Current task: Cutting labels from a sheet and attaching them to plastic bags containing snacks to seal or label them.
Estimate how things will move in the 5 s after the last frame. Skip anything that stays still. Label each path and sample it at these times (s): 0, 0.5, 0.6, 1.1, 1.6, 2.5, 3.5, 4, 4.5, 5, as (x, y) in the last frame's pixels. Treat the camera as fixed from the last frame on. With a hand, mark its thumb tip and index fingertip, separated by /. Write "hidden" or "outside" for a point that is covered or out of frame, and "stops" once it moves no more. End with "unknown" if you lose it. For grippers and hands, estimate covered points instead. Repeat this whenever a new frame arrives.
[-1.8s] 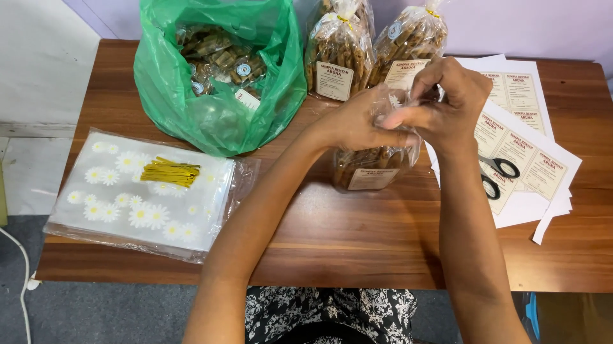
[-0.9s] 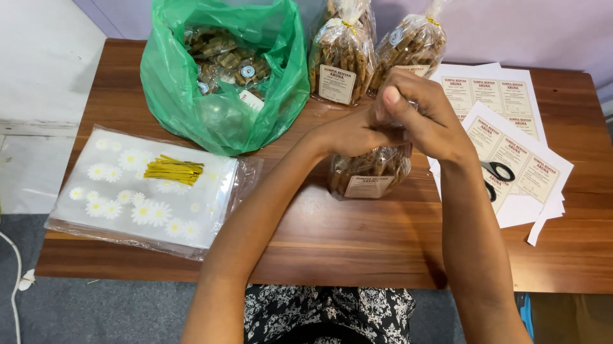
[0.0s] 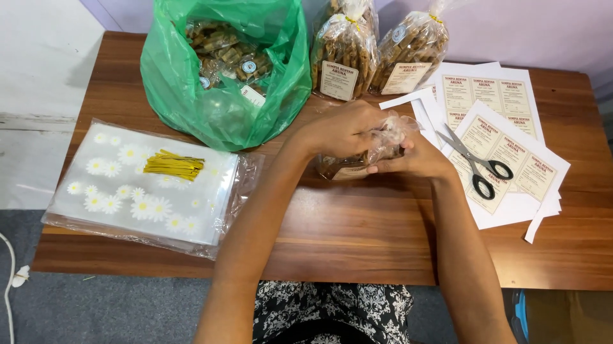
clear labeled bag of snacks: (356, 155) (357, 152) (357, 152) (357, 155) (355, 153) (359, 149) (372, 154) (361, 143) stops
left hand: (379, 135)/(379, 143) (375, 126)/(396, 111) (379, 127)/(399, 114) (387, 134)/(385, 132) (389, 129)/(399, 135) (395, 139)/(379, 138) (407, 136)/(404, 138) (395, 122)/(376, 129) (402, 127)/(399, 140) (398, 120)/(397, 130)
right hand: (369, 170)/(365, 132) (392, 156)/(386, 87) (401, 167)/(412, 67) (372, 101)/(384, 104) (429, 113)/(412, 68) (396, 109)/(407, 99) (399, 143)/(410, 58) (393, 119)/(404, 73) (433, 63)/(417, 64) (423, 64)/(405, 66)

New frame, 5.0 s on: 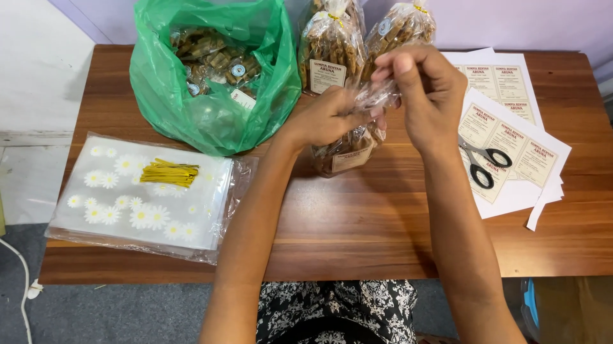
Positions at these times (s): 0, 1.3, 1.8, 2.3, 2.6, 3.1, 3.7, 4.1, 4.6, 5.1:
clear labeled bag of snacks: (349, 145) (298, 183) (281, 209) (262, 216) (272, 211) (266, 215) (261, 219) (285, 190) (328, 143) (330, 139)
gold twist tie: hidden hidden hidden hidden hidden hidden (194, 166) (281, 109) (382, 91) (380, 97)
left hand: (382, 116)/(382, 125) (315, 160)/(304, 166) (283, 208)/(283, 200) (264, 216)/(261, 207) (267, 214)/(270, 203) (267, 209)/(271, 206) (268, 204)/(266, 206) (302, 161)/(300, 161) (357, 105)/(334, 128) (361, 108)/(337, 127)
right hand: (399, 58)/(382, 61) (333, 117)/(335, 115) (212, 175)/(204, 171) (186, 182)/(179, 172) (200, 166)/(200, 165) (204, 162)/(204, 158) (202, 162)/(202, 162) (293, 101)/(293, 99) (409, 84)/(405, 91) (399, 92)/(398, 98)

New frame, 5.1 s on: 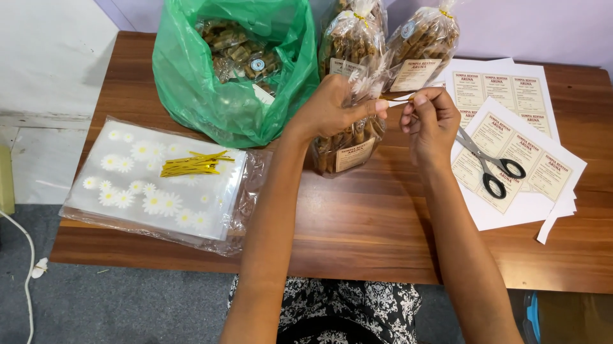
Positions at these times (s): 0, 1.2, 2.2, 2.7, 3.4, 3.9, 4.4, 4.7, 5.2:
clear labeled bag of snacks: (349, 137) (349, 139) (354, 148) (356, 157) (357, 156) (361, 158) (362, 161) (364, 163) (367, 165)
gold twist tie: (398, 99) (386, 108) (402, 137) (371, 90) (420, 114) (410, 117) hidden hidden hidden
left hand: (383, 107)/(357, 125) (386, 105)/(350, 119) (390, 115)/(387, 136) (396, 123)/(398, 129) (392, 123)/(406, 118) (386, 125)/(409, 102) (401, 126)/(415, 103) (406, 123)/(419, 89) (404, 127)/(420, 97)
right hand: (418, 95)/(416, 100) (391, 117)/(388, 116) (404, 138)/(406, 137) (382, 102)/(379, 99) (424, 124)/(424, 120) (412, 112)/(420, 107) (394, 128)/(385, 128) (397, 136)/(396, 117) (403, 134)/(403, 125)

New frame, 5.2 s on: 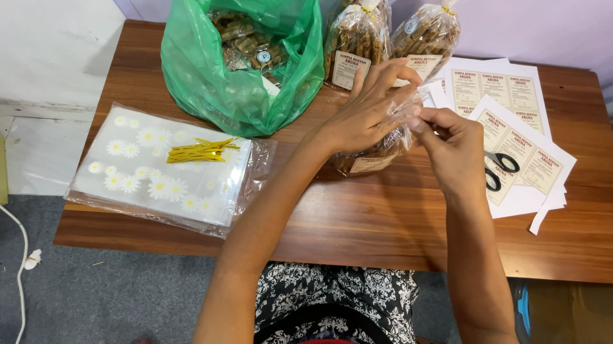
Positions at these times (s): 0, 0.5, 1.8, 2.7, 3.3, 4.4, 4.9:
clear labeled bag of snacks: (374, 150) (374, 150) (368, 142) (378, 144) stops
left hand: (411, 113)/(426, 85) (418, 132)/(426, 61) (369, 105)/(382, 101) (375, 122)/(375, 129) (379, 126)/(379, 126) (390, 123)/(382, 130) (381, 121)/(379, 137)
right hand: (409, 120)/(409, 112) (392, 133)/(388, 126) (383, 123)/(394, 129) (382, 116)/(388, 123) (394, 117)/(397, 131) (402, 124)/(397, 122) (405, 129)/(402, 129)

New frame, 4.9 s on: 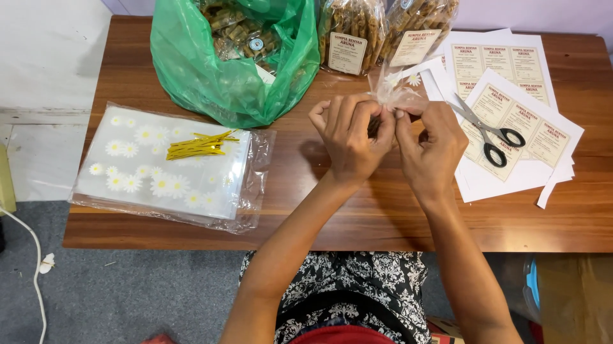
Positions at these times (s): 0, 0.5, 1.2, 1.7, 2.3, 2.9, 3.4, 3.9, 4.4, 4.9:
clear labeled bag of snacks: (381, 122) (383, 121) (382, 126) (385, 122) (381, 124) (367, 127) (362, 125) (370, 125) (373, 130) (376, 131)
gold twist tie: hidden (387, 101) (381, 101) (382, 101) (386, 103) (386, 104) (386, 99) (387, 104) (394, 110) (394, 111)
left hand: (380, 101)/(378, 118) (387, 101)/(382, 109) (379, 110)/(380, 107) (376, 107)/(377, 112) (373, 115)/(386, 106) (383, 108)/(366, 91) (386, 95)/(379, 89) (385, 99)/(374, 99) (388, 107)/(367, 104) (395, 111)/(371, 110)
right hand: (405, 108)/(402, 108) (397, 109)/(396, 105) (390, 100)/(397, 104) (390, 99)/(394, 106) (388, 108)/(394, 103) (390, 104)/(392, 108) (394, 102)/(390, 104) (395, 107)/(397, 109) (401, 112)/(398, 106) (401, 108)/(404, 107)

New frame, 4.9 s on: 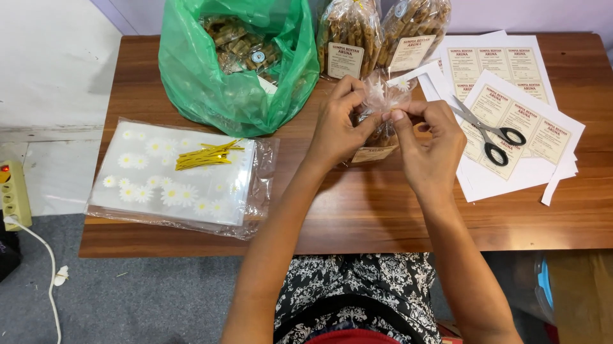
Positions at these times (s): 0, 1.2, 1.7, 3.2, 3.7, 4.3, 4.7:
gold twist tie: (391, 114) (394, 110) (396, 107) (394, 95) (395, 100) (400, 102) (397, 108)
left hand: (392, 114)/(369, 114) (385, 105)/(375, 109) (387, 109)/(385, 107) (387, 95)/(376, 105) (391, 91)/(365, 109) (392, 92)/(368, 108) (392, 101)/(369, 99)
right hand: (397, 110)/(400, 109) (396, 114)/(406, 112) (402, 104)/(404, 110) (395, 98)/(398, 100) (398, 101)/(403, 97) (404, 108)/(406, 94) (405, 112)/(405, 105)

